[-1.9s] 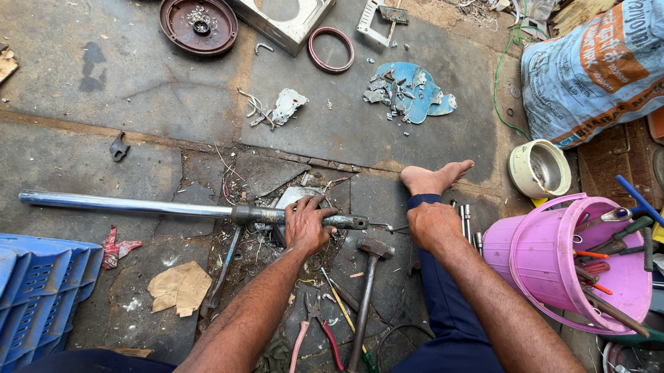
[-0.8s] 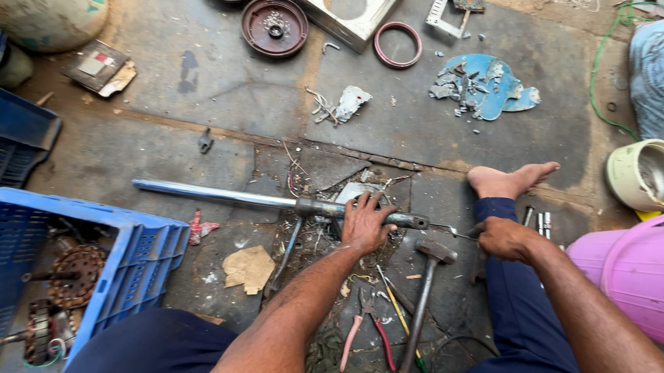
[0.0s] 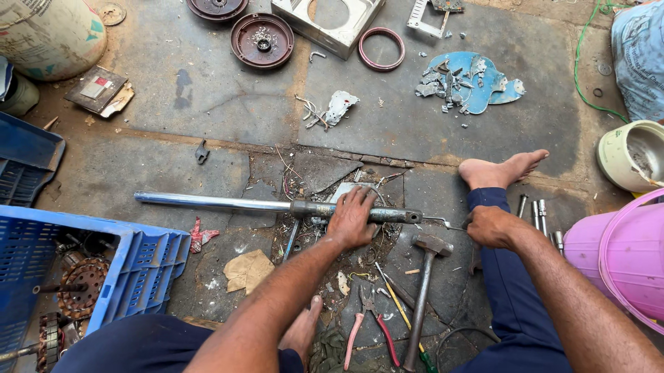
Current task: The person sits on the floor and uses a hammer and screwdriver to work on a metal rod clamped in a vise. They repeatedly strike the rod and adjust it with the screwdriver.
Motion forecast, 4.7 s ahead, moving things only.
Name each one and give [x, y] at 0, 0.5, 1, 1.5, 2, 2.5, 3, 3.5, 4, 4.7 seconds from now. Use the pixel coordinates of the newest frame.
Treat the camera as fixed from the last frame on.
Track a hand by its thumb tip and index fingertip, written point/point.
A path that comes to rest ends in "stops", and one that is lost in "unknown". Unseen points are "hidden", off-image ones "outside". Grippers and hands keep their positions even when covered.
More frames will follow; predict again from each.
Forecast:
long chrome and dark metal rod (fork tube): [280, 206] [282, 214] [276, 208] [272, 206] [272, 206] [294, 212] [287, 206] stops
green-handled screwdriver with yellow shaft: [405, 318] [405, 318] [405, 318] [405, 318] [389, 306] [408, 305] [409, 300] [434, 265] [421, 288] [417, 280]
silver combination wrench: [473, 232] [453, 272] [436, 306] stops
left hand: [373, 229]/[374, 194] [299, 220]/[300, 187] [286, 236]/[280, 200] [275, 239]/[268, 210] [282, 279]/[277, 265] [321, 249]/[331, 227] outside [458, 327]/[483, 318] [414, 362]/[441, 348] [408, 355]/[425, 342]
right hand: [475, 229]/[471, 227] [479, 265]/[470, 252] [433, 322]/[448, 318] [399, 319]/[402, 319] [388, 313]/[394, 307] [402, 292]/[402, 293] [396, 264]/[394, 254] [413, 252]/[401, 250] [410, 236]/[403, 234] [406, 232]/[403, 227]

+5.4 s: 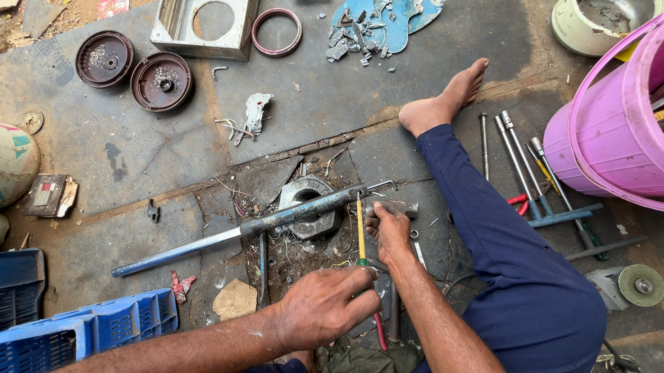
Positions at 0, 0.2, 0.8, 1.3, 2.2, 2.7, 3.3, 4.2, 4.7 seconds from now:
green-handled screwdriver with yellow shaft: [362, 254] [363, 254] [136, 246] [139, 237] [136, 243] [150, 237] [160, 239] [157, 240] [171, 241]
left hand: [360, 318]/[367, 302] [357, 325]/[369, 304] [134, 239]/[108, 229] [129, 230]/[112, 223] [121, 239]/[101, 234] [131, 237]/[111, 231] [143, 238]/[124, 232] [142, 243]/[123, 240] [171, 241]/[157, 239]
right hand: [376, 204]/[375, 205] [377, 207]/[376, 203] [325, 221]/[321, 208] [327, 205]/[312, 198] [326, 214]/[312, 201] [326, 216]/[313, 208] [320, 215]/[308, 203] [312, 215]/[309, 201] [312, 215]/[308, 203]

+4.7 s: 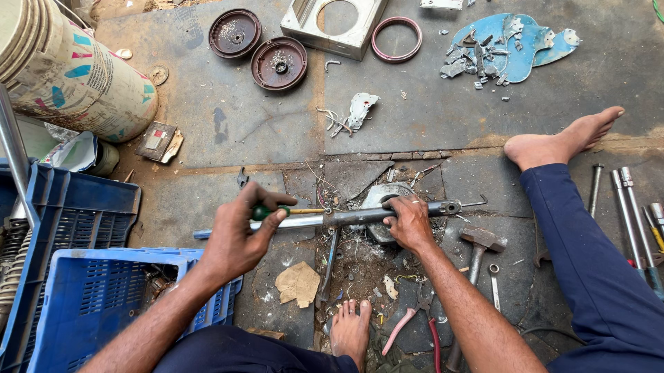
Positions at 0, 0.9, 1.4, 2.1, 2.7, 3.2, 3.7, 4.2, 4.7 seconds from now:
green-handled screwdriver with yellow shaft: [286, 211] [295, 193] [291, 202] [293, 224] [292, 219] [289, 212] [284, 202] [283, 196] [282, 191]
silver combination wrench: [497, 299] [497, 299] [491, 304] [485, 308] [486, 315] stops
small L-shaped hex key: [475, 204] [475, 204] [475, 204] [475, 204] [461, 211] [461, 212] [470, 220] [470, 201] [468, 199]
left hand: [285, 211]/[274, 206] [294, 203]/[275, 204] [285, 212]/[268, 215] [284, 241]/[272, 241] [286, 242]/[276, 246] [279, 219]/[266, 227] [272, 205]/[262, 212] [272, 197]/[263, 201] [269, 194]/[263, 197]
right hand: [384, 221]/[384, 208] [390, 220]/[387, 204] [483, 240]/[483, 239] [481, 296]/[500, 292] [478, 198]/[473, 208] [473, 204]/[465, 218] [492, 216]/[485, 216] [469, 205]/[464, 201] [460, 211]/[457, 206]

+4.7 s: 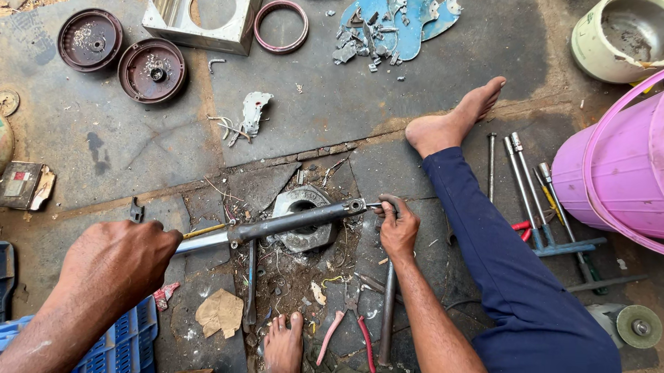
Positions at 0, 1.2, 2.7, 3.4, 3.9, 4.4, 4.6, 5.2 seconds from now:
green-handled screwdriver with yellow shaft: [174, 239] [172, 241] [128, 287] [122, 288] [118, 292] [116, 296] [118, 296] [124, 289]
small L-shaped hex key: [377, 205] [375, 206] [364, 218] stops
left hand: [156, 249]/[151, 253] [153, 260]/[146, 259] [278, 345]/[281, 332] [278, 347]/[279, 334] [275, 345]/[279, 338] [275, 347]/[280, 337] stops
right hand: [384, 202]/[380, 198] [380, 200]/[379, 203] [372, 211]/[370, 212] [373, 215]/[368, 212] [374, 218]/[369, 215] [368, 218]/[367, 219] [375, 215]/[368, 212] [370, 215]/[368, 217]

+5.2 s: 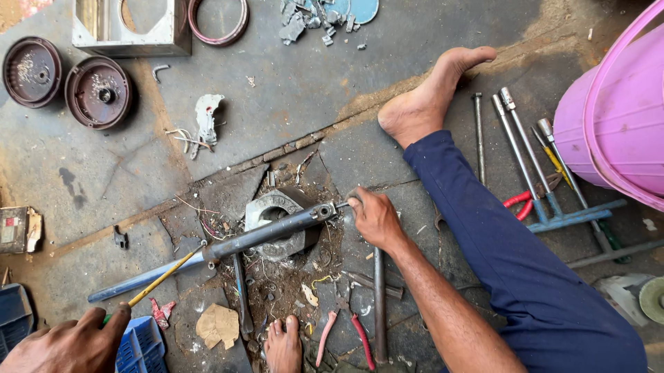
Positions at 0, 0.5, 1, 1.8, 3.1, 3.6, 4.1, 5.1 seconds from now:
long chrome and dark metal rod (fork tube): [200, 257] [200, 257] [200, 257] [200, 257] [213, 246] stops
green-handled screwdriver with yellow shaft: [132, 303] [123, 286] [143, 257] [137, 260] [157, 211] [178, 196] [176, 209] [180, 197]
metal-handled hammer: [379, 284] [379, 284] [379, 284] [379, 284] [379, 284] [379, 284] [379, 284] [379, 269]
small L-shaped hex key: [344, 205] [348, 199] [354, 191] [351, 191] [360, 190] [356, 190] [357, 186] [356, 193]
left hand: [291, 330]/[292, 318] [291, 328]/[291, 316] [298, 318]/[298, 302] [121, 272]/[117, 275] [217, 214]/[217, 213] [220, 215]/[224, 214] [219, 215]/[227, 220] [222, 213]/[232, 222]
right hand: [352, 200]/[351, 202] [345, 197]/[351, 178] [368, 163]/[364, 187] [356, 180]/[371, 189] [365, 177]/[382, 182] [368, 181]/[382, 195] [367, 181]/[379, 184] [382, 246]/[403, 237]

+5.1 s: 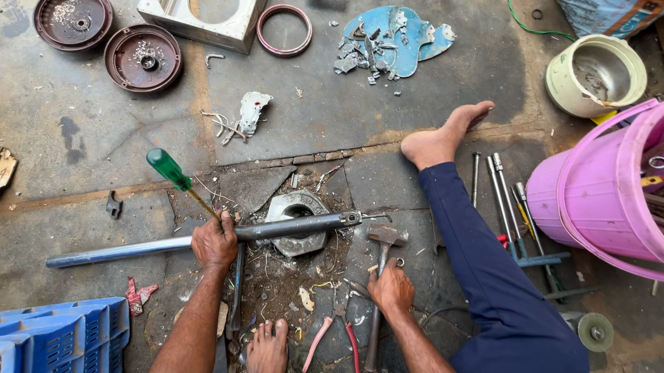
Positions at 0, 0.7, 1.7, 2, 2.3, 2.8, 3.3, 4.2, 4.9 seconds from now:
long chrome and dark metal rod (fork tube): [210, 239] [210, 240] [208, 240] [205, 242] [203, 239] [205, 237] [205, 240] [202, 239] [204, 261]
green-handled screwdriver with yellow shaft: [187, 188] [195, 186] [196, 187] [189, 194] [186, 195] [192, 191] [195, 203] [203, 152] [185, 207]
metal-handled hammer: [379, 290] [407, 284] [420, 277] [422, 276] [414, 280] [422, 281] stops
silver combination wrench: [406, 301] [406, 301] [406, 301] [406, 301] [406, 301] [406, 301] [406, 301] [409, 294] [420, 286]
left hand: [227, 213]/[229, 225] [228, 212]/[229, 224] [229, 212]/[229, 221] [224, 211]/[227, 224] [223, 210]/[227, 224] [225, 212]/[227, 229] [226, 212]/[228, 223] [231, 206]/[227, 211] [226, 209]/[218, 208]
right hand: [371, 274]/[389, 270] [389, 257]/[401, 245] [404, 253]/[414, 249] [405, 253]/[415, 246] [401, 253]/[415, 250] [400, 221]/[395, 231] [380, 208]/[386, 216] [412, 294]/[415, 286] [413, 276]/[417, 278]

